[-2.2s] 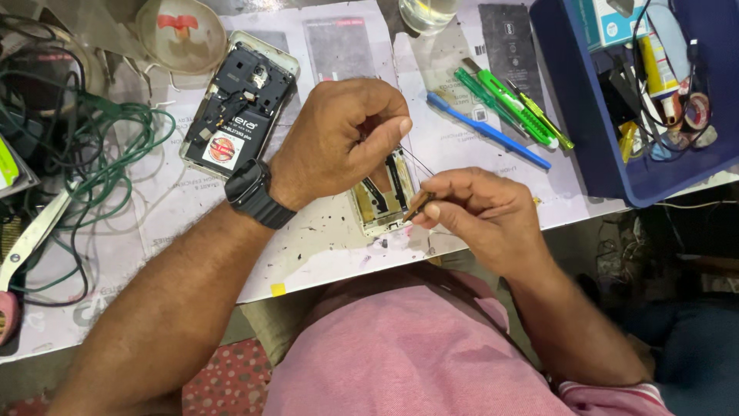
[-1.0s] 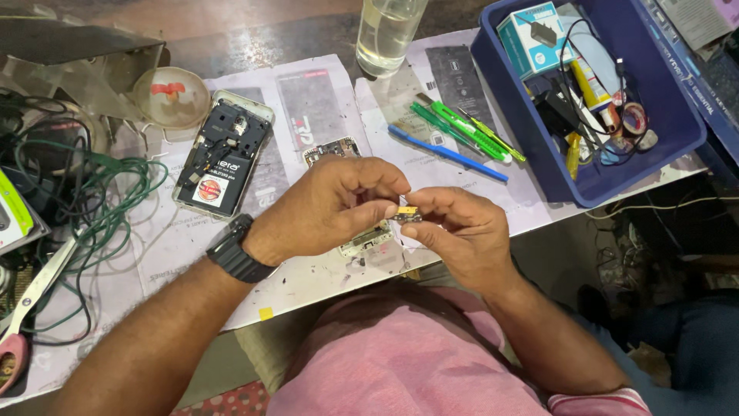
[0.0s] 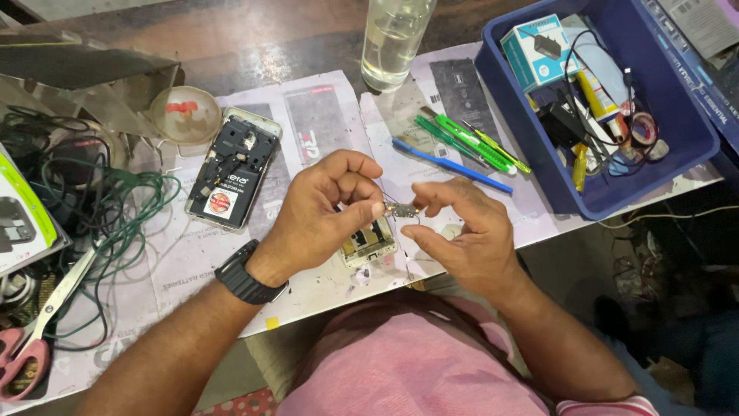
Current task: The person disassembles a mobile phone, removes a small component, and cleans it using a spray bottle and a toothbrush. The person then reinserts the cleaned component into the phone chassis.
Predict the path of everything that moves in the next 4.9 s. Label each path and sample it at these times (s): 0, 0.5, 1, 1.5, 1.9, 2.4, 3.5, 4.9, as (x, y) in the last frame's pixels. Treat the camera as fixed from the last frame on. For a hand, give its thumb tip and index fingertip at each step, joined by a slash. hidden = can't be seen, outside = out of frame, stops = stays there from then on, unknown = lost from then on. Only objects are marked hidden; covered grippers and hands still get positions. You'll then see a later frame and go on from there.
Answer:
opened phone chassis with exposed mainboard: (359, 215) (359, 215) (359, 215) (359, 215) (345, 202) stops
small charging port circuit board: (402, 210) (401, 216) (399, 219) (414, 233) (383, 258) (379, 252) (377, 251) (374, 249)
left hand: (379, 206)/(377, 177) (380, 219)/(383, 190) (376, 225)/(384, 194) (359, 225)/(368, 199) (343, 258)/(342, 251) (352, 267)/(353, 249) (356, 273)/(362, 242) (355, 275)/(358, 245)
right hand: (405, 233)/(417, 187) (410, 228)/(412, 210) (410, 229)/(411, 210) (422, 240)/(422, 220) (399, 268)/(397, 248) (395, 261)/(394, 242) stops

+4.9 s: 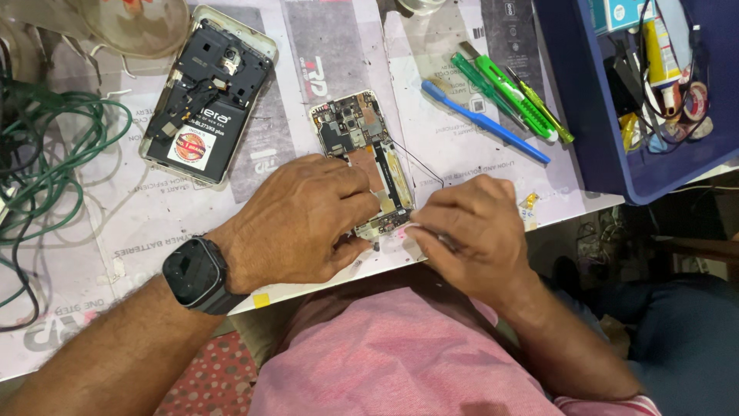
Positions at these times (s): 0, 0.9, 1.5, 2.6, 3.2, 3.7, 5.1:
opened phone chassis with exposed mainboard: (360, 162) (361, 158) (362, 160) (370, 157) (380, 153) (385, 119) (355, 61)
small charging port circuit board: (389, 222) (385, 221) (388, 220) (397, 216) (397, 216) (414, 202) (408, 142)
left hand: (363, 251)/(370, 215) (364, 250)/(369, 214) (363, 252)/(369, 216) (362, 240)/(370, 212) (367, 237)/(363, 216) (348, 153)/(308, 95) (386, 146)/(380, 109)
right hand: (410, 234)/(417, 215) (401, 235)/(402, 222) (403, 243)/(401, 226) (353, 110)/(372, 89) (353, 110)/(394, 71) (409, 77)/(414, 3) (396, 150)/(402, 136)

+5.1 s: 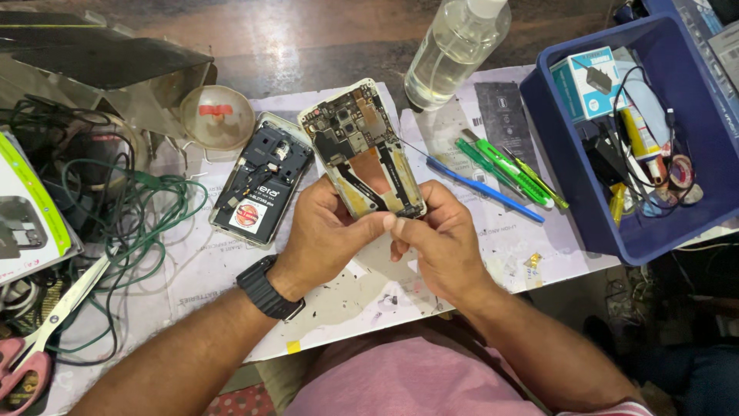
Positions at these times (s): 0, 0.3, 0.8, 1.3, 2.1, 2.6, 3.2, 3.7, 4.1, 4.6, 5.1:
opened phone chassis with exposed mainboard: (361, 157) (359, 159) (362, 162) (368, 154) (408, 259) (402, 253) (392, 254) (392, 259) stops
small charging port circuit board: (404, 215) (401, 216) (399, 219) (410, 207) (448, 226) (432, 217) (420, 215) (410, 225) stops
left hand: (386, 219)/(381, 191) (384, 216)/(365, 169) (381, 216)/(362, 153) (387, 217)/(364, 158) (396, 246)/(395, 152) (393, 236)/(393, 153) (394, 234)/(412, 203) (393, 230)/(399, 223) (393, 231)/(394, 226) stops
right hand: (396, 221)/(401, 210) (403, 232)/(396, 209) (414, 225)/(398, 210) (415, 213)/(408, 199) (457, 247)/(447, 244) (447, 231)/(415, 216) (434, 226)/(420, 215) (425, 237)/(417, 224) (423, 238)/(413, 224) (424, 238)/(412, 223) (410, 234)/(413, 229)

